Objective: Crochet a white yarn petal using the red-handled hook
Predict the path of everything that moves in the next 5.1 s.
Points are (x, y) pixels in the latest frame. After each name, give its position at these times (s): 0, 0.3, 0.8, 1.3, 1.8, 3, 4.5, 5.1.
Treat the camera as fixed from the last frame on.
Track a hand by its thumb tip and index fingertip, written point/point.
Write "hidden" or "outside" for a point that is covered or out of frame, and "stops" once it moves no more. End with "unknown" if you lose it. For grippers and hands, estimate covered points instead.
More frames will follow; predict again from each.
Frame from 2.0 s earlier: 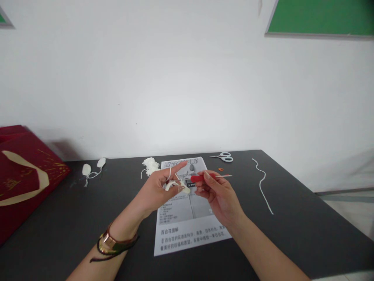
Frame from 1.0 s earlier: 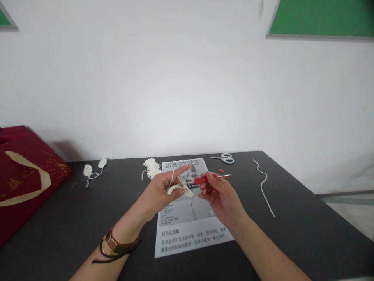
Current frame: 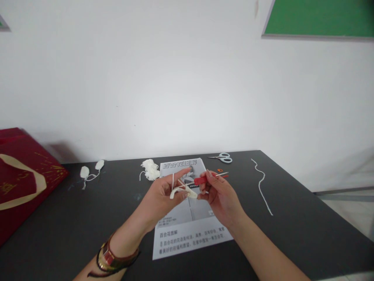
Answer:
red-handled crochet hook: (201, 180) (205, 181) (212, 182) (216, 184) (205, 180) (206, 182) (221, 187) (204, 178)
white crocheted yarn petal: (188, 193) (189, 195) (188, 198) (187, 197) (187, 191) (194, 196) (193, 216) (182, 188)
left hand: (191, 192)/(190, 170) (191, 195)/(191, 171) (190, 198)/(191, 174) (191, 198)/(188, 173) (188, 191)/(184, 169) (190, 199)/(192, 180) (190, 212)/(196, 193) (184, 189)/(185, 174)
right hand: (208, 172)/(203, 176) (211, 171)/(206, 176) (216, 172)/(213, 180) (218, 175)/(213, 182) (211, 172)/(206, 177) (213, 172)/(208, 178) (223, 179)/(219, 188) (211, 171)/(206, 175)

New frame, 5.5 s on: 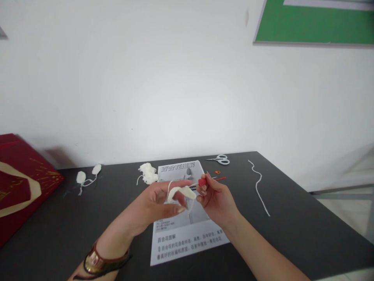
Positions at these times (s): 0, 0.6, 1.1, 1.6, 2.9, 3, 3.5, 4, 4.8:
red-handled crochet hook: (202, 182) (209, 188) (219, 186) (217, 181) (203, 178) (205, 181) (198, 180) (209, 187) (216, 188)
white crocheted yarn petal: (184, 192) (197, 214) (210, 209) (204, 202) (188, 184) (186, 182) (188, 187) (189, 209) (186, 207)
right hand: (206, 174)/(203, 178) (209, 179)/(209, 184) (218, 175)/(218, 181) (217, 173)/(217, 177) (209, 174)/(204, 175) (205, 182)/(201, 179) (206, 178)/(200, 178) (213, 177)/(210, 185) (220, 182)/(213, 189)

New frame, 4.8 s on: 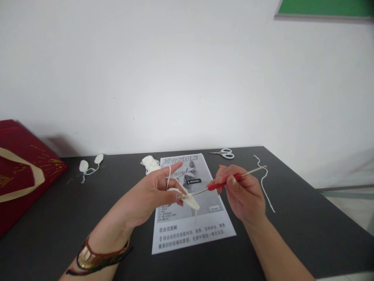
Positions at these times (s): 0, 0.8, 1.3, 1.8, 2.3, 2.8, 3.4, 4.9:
red-handled crochet hook: (223, 183) (227, 183) (228, 188) (199, 202) (212, 185) (209, 188) (219, 195) (210, 176)
white crocheted yarn petal: (189, 201) (188, 196) (187, 194) (184, 177) (187, 169) (187, 170) (186, 171) (182, 181)
left hand: (185, 194)/(182, 164) (184, 194)/(179, 161) (186, 192)/(178, 161) (184, 174)/(170, 154) (184, 170)/(169, 147) (183, 174)/(172, 148) (185, 174)/(161, 141) (184, 183)/(177, 150)
right hand: (229, 176)/(221, 184) (226, 180)/(218, 186) (221, 189)/(213, 191) (196, 212)/(190, 206) (206, 186)/(201, 179) (207, 194)/(201, 187) (212, 195)/(206, 189) (216, 166)/(211, 173)

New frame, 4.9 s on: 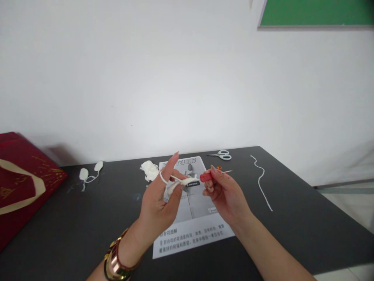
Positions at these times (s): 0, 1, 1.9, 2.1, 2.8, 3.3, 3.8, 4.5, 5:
red-handled crochet hook: (206, 177) (202, 177) (205, 186) (211, 184) (218, 185) (203, 176) (198, 191) (215, 182) (216, 181)
white crocheted yarn petal: (180, 183) (178, 183) (181, 181) (180, 183) (178, 198) (180, 183) (180, 179) (178, 192) (178, 202)
left hand: (182, 186)/(174, 155) (186, 181)/(175, 150) (184, 181)/(177, 156) (182, 182)/(173, 153) (178, 200)/(184, 168) (188, 183)/(179, 155) (187, 181)/(183, 161) (178, 194)/(181, 164) (179, 204)/(186, 179)
right hand: (212, 167)/(207, 174) (210, 169)/(203, 173) (205, 190)/(198, 185) (212, 183)/(206, 181) (225, 180)/(217, 183) (209, 171)/(203, 172) (202, 199)/(193, 192) (221, 180)/(215, 180) (221, 173)/(216, 178)

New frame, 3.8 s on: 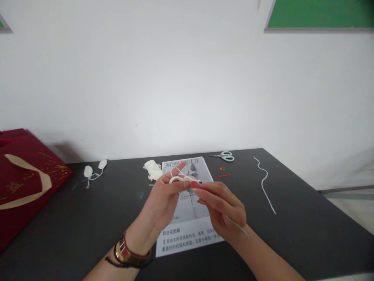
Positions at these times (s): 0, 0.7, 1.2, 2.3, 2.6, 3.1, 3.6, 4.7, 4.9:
red-handled crochet hook: (202, 192) (219, 184) (220, 182) (203, 178) (205, 177) (202, 189) (206, 178) (210, 180) (213, 182)
white crocheted yarn petal: (184, 180) (182, 192) (182, 202) (186, 187) (187, 184) (187, 179) (190, 184) (196, 190) (198, 199)
left hand: (191, 181)/(187, 162) (182, 194)/(185, 164) (183, 204)/(190, 179) (194, 184)/(190, 164) (196, 181)/(186, 161) (192, 177)/(186, 162) (191, 183)/(180, 156) (192, 191)/(194, 173) (194, 200)/(197, 178)
right hand: (206, 200)/(197, 193) (225, 182)/(219, 182) (225, 175)/(221, 179) (211, 171)/(205, 174) (213, 171)/(207, 173) (204, 195)/(197, 188) (214, 171)/(208, 173) (219, 172)/(212, 177) (221, 172)/(215, 180)

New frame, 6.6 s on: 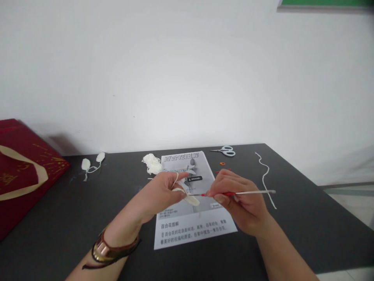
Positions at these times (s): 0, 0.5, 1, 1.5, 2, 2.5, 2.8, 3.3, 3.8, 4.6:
red-handled crochet hook: (223, 194) (193, 204) (200, 193) (218, 179) (215, 183) (210, 193) (210, 193) (216, 180) (204, 190) (234, 185)
white crocheted yarn petal: (187, 188) (184, 182) (187, 171) (196, 171) (196, 169) (190, 172) (190, 169) (187, 167) (189, 169) (193, 174)
right hand: (215, 195)/(209, 199) (190, 212)/(186, 206) (199, 199)/(192, 191) (213, 178)/(208, 177) (209, 181)/(204, 180) (205, 191)/(197, 186) (205, 192)/(197, 186) (211, 181)/(206, 173) (204, 197)/(196, 187) (231, 185)/(221, 183)

